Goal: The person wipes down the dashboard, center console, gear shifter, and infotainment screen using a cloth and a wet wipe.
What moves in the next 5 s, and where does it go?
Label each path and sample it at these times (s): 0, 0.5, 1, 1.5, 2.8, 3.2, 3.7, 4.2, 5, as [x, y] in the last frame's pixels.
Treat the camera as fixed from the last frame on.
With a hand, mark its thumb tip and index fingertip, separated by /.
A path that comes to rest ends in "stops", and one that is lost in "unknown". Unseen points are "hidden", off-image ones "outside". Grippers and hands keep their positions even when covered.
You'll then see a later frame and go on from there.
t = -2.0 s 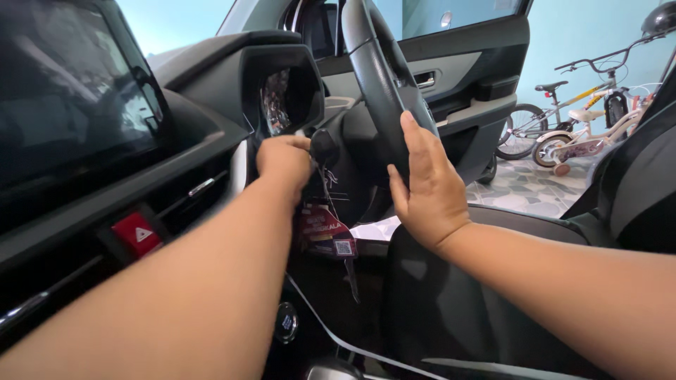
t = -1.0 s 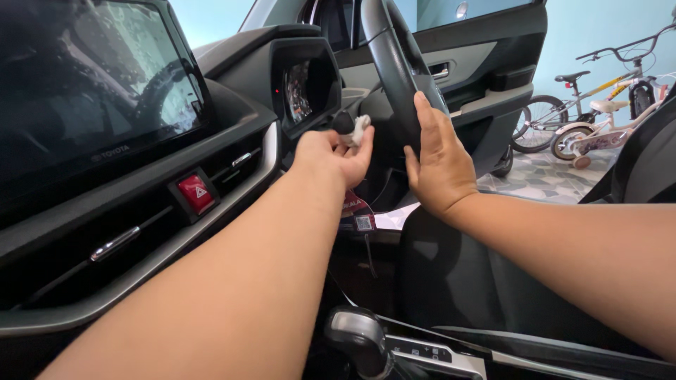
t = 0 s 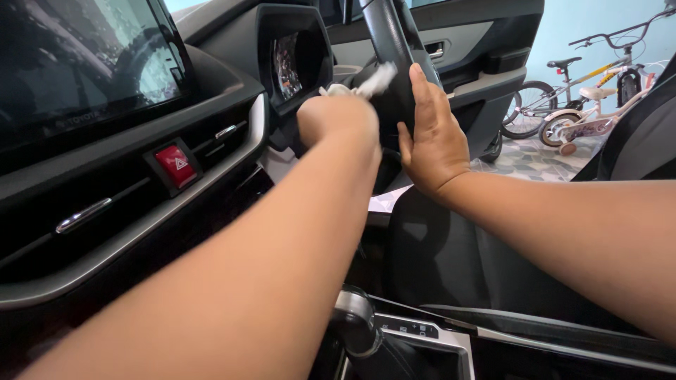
white wet wipe: [356, 88] [365, 107] [353, 110] [361, 108] [331, 135] [349, 127] [344, 70] [367, 95] [427, 182]
left hand: [346, 82]/[347, 87] [347, 100]/[354, 71] [353, 97]/[351, 85] [349, 83]/[342, 88] [342, 113]/[343, 108] [339, 122]/[338, 106] [325, 91]/[345, 92] [348, 83]/[364, 97] [406, 155]/[434, 193]
right hand: [402, 126]/[418, 65] [403, 126]/[419, 64] [402, 126]/[417, 65] [402, 128]/[419, 64] [401, 130]/[416, 68] [401, 130]/[417, 67] [404, 131]/[422, 67] [409, 142]/[427, 59] [421, 213]/[402, 216]

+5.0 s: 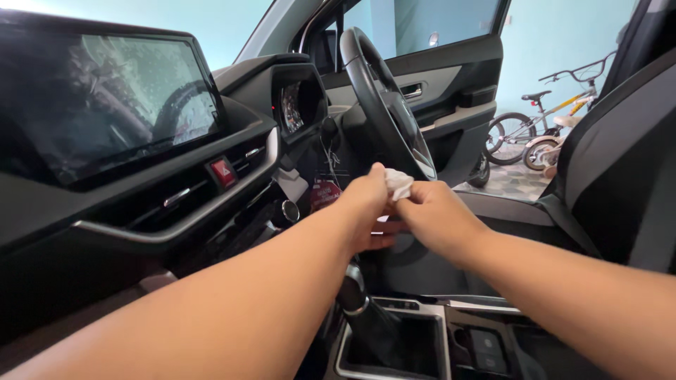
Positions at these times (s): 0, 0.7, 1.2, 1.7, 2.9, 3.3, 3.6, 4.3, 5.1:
white wet wipe: [397, 184] [474, 340] [490, 337] [506, 333] [539, 362] [521, 334] [521, 338] [572, 333] outside
left hand: [382, 167]/[404, 193] [477, 344]/[457, 318] [493, 367]/[486, 341] [502, 378]/[500, 352] outside outside outside [563, 374]/[545, 290] outside
right hand: [392, 202]/[381, 206] [489, 358]/[479, 347] [478, 359]/[465, 354] [506, 352]/[502, 348] [551, 365]/[555, 363] [525, 361]/[520, 359] [524, 345]/[520, 333] [583, 338]/[576, 336] outside

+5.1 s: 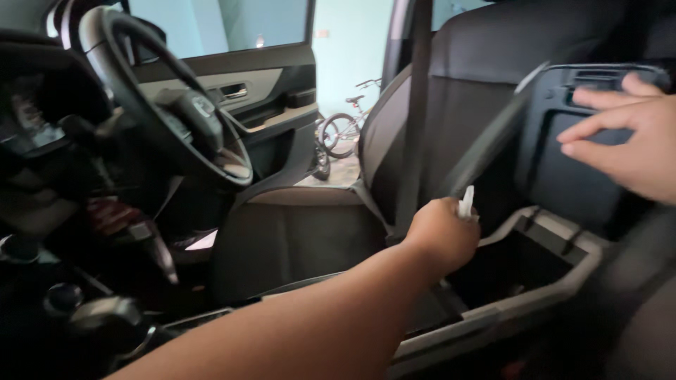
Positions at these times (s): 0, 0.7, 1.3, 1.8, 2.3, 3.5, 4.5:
white wet wipe: [466, 204] [460, 172] [454, 289] [454, 301] [455, 287] [437, 307] [413, 297]
black padded armrest lid: [589, 148] [520, 180] [496, 268] stops
left hand: [476, 217]/[471, 225] [479, 169]/[458, 185] [461, 296]/[449, 268] [451, 316]/[455, 274] [443, 307]/[460, 275] [425, 325]/[426, 294] [402, 313]/[409, 277]
right hand: [572, 148]/[573, 134] [520, 205]/[534, 157] [450, 337]/[451, 278] [481, 321]/[468, 290] [495, 290]/[473, 258] [420, 247]/[420, 242] [541, 250]/[549, 250]

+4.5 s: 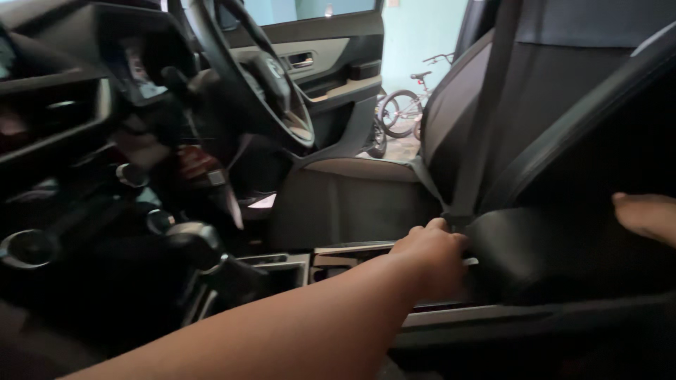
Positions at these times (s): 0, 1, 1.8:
dark gray cloth: hidden [392, 338] [405, 182]
left hand: [457, 273]/[467, 242] [395, 288]/[346, 243] [415, 99]/[400, 65]
right hand: [614, 241]/[624, 243] [425, 323]/[397, 292] [467, 73]/[393, 94]

